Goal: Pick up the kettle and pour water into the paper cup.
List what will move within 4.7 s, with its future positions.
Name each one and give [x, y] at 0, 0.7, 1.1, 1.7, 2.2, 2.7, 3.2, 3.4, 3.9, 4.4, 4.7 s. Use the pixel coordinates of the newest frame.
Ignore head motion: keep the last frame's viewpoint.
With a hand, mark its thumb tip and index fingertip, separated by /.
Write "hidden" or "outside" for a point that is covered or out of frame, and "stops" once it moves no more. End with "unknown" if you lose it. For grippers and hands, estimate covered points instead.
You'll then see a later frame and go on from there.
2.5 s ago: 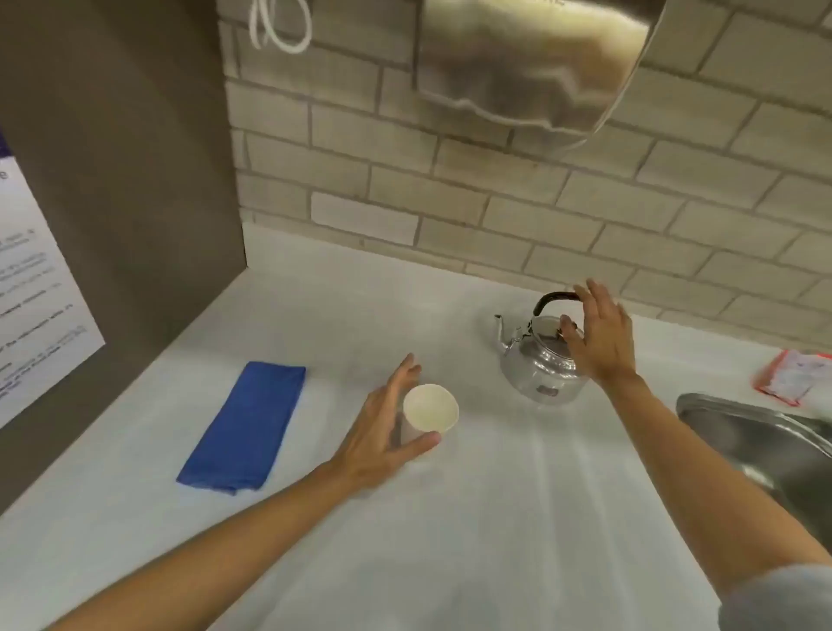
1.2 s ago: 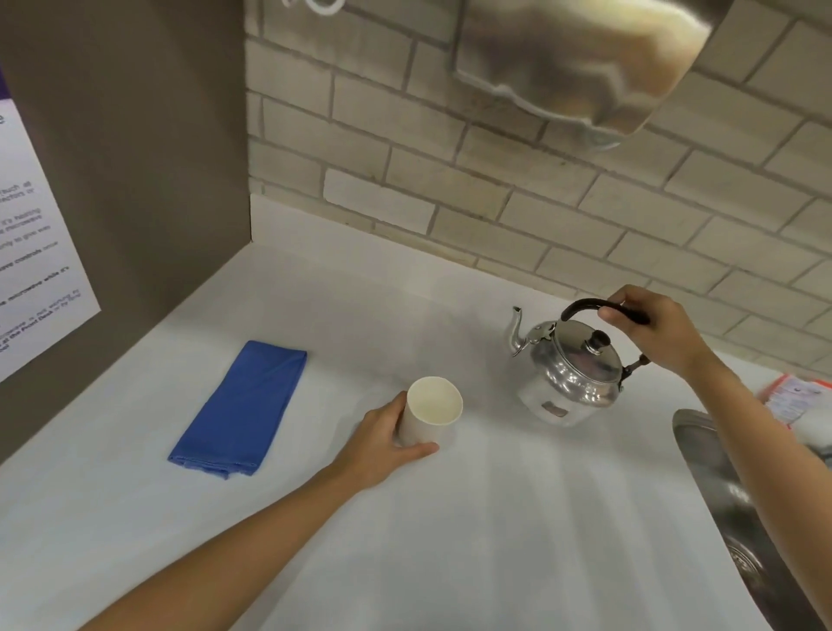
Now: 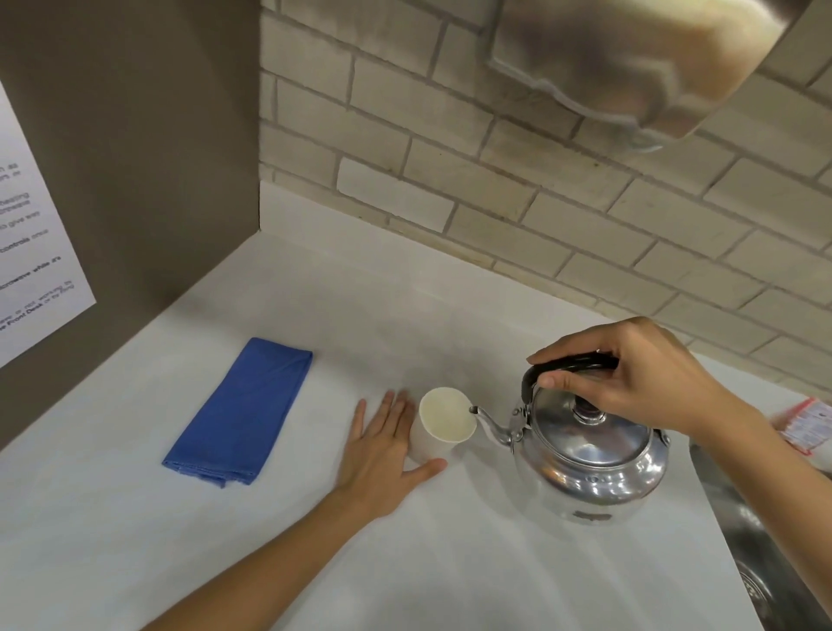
silver kettle with black handle: [591, 449] [599, 451] [604, 454] [602, 450] [603, 450] [605, 451] [604, 450] [603, 449] [606, 449] stops
right hand: [539, 379]/[521, 356] [530, 375]/[515, 355] [528, 375]/[515, 358] [524, 373]/[516, 360] [524, 371]/[516, 357] [524, 372]/[516, 356] [521, 373]/[513, 356] stops

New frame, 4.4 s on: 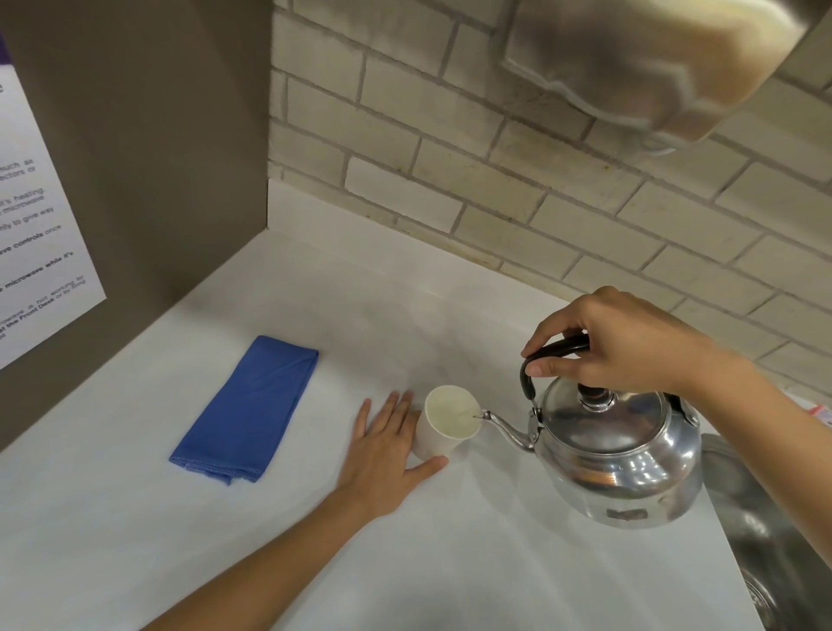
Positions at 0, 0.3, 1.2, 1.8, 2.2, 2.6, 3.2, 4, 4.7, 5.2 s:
silver kettle with black handle: [618, 451] [619, 452] [620, 451] [619, 451] [616, 449] [615, 447] [616, 447] [617, 445] [603, 445] [597, 380]
right hand: [526, 373]/[522, 358] [526, 373]/[522, 360] [522, 368]/[521, 356] [519, 369]/[519, 355] [513, 366]/[513, 354] [513, 366]/[514, 355] [511, 365]/[512, 353] [506, 365]/[508, 352] [585, 367]/[596, 371] [600, 326]/[608, 331]

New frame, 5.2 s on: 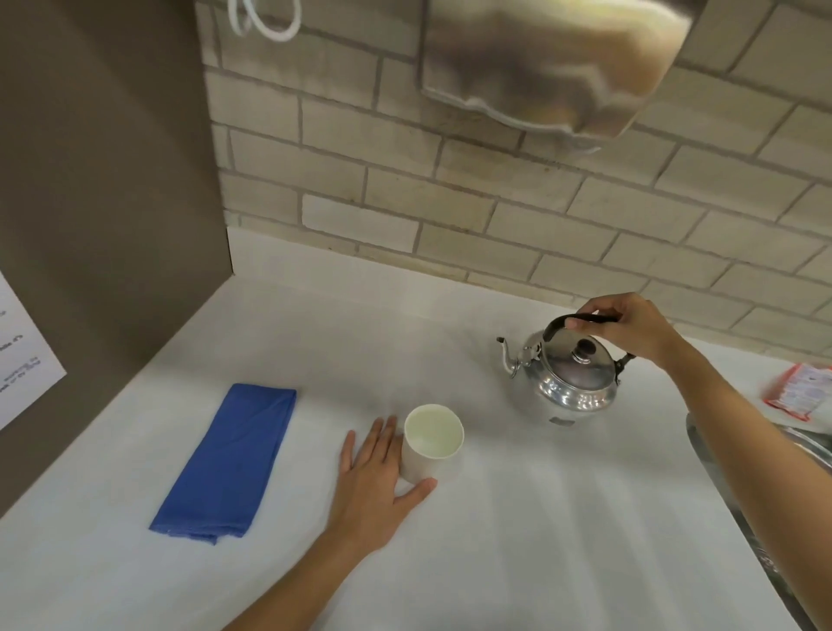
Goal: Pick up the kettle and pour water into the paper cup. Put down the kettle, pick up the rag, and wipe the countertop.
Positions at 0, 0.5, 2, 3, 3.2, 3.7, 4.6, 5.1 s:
silver kettle with black handle: [571, 376] [556, 380] stops
folded blue rag: [229, 462] [229, 462] [235, 497] [266, 535] [292, 446] [283, 477] outside outside
left hand: [433, 474]/[402, 418] [433, 475]/[401, 418] [131, 498]/[147, 445] [120, 521]/[132, 472] [114, 538]/[125, 487] [112, 547]/[120, 493] [276, 545]/[293, 498] [315, 537]/[333, 495]
right hand: [565, 323]/[574, 326] [556, 319]/[565, 323] [202, 483]/[202, 436] [239, 513]/[230, 465] [258, 425]/[266, 385] [244, 456]/[252, 410] [326, 619]/[319, 553] [467, 613]/[462, 549]

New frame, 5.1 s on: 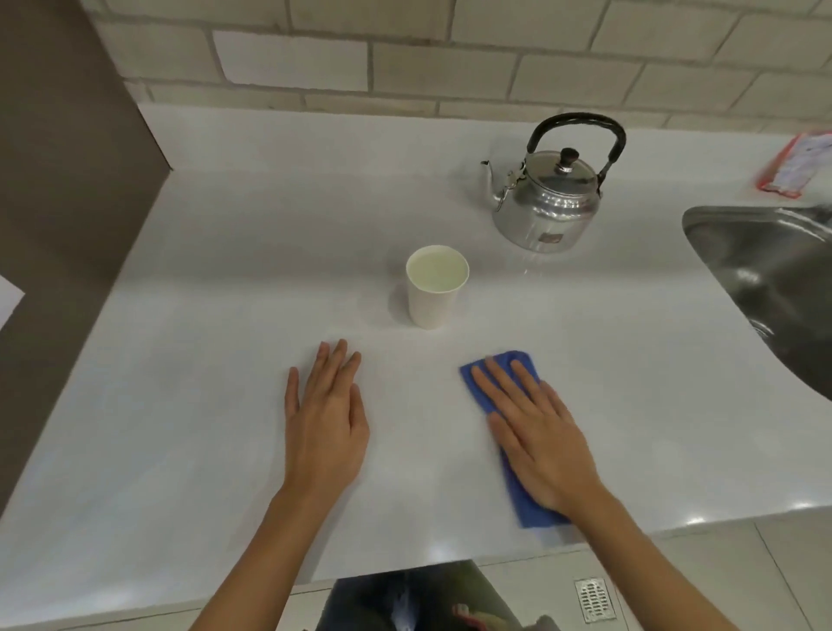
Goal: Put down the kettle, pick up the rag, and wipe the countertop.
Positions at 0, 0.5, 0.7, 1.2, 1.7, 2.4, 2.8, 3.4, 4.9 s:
folded blue rag: [520, 438] [610, 395] [565, 426] [560, 387] [537, 345] [498, 427] [433, 435] [311, 291] [267, 300]
left hand: [346, 388]/[353, 352] [423, 402]/[415, 362] [427, 404]/[418, 365] [433, 401]/[417, 365] [434, 397]/[419, 363] [423, 389]/[414, 356] [437, 412]/[397, 368] [332, 271]/[316, 239] [292, 285]/[264, 250]
right hand: [499, 414]/[485, 367] [593, 364]/[597, 324] [542, 404]/[530, 359] [535, 371]/[519, 333] [514, 330]/[495, 299] [463, 411]/[446, 363] [474, 392]/[448, 366] [504, 335]/[498, 305] [475, 296]/[466, 270]

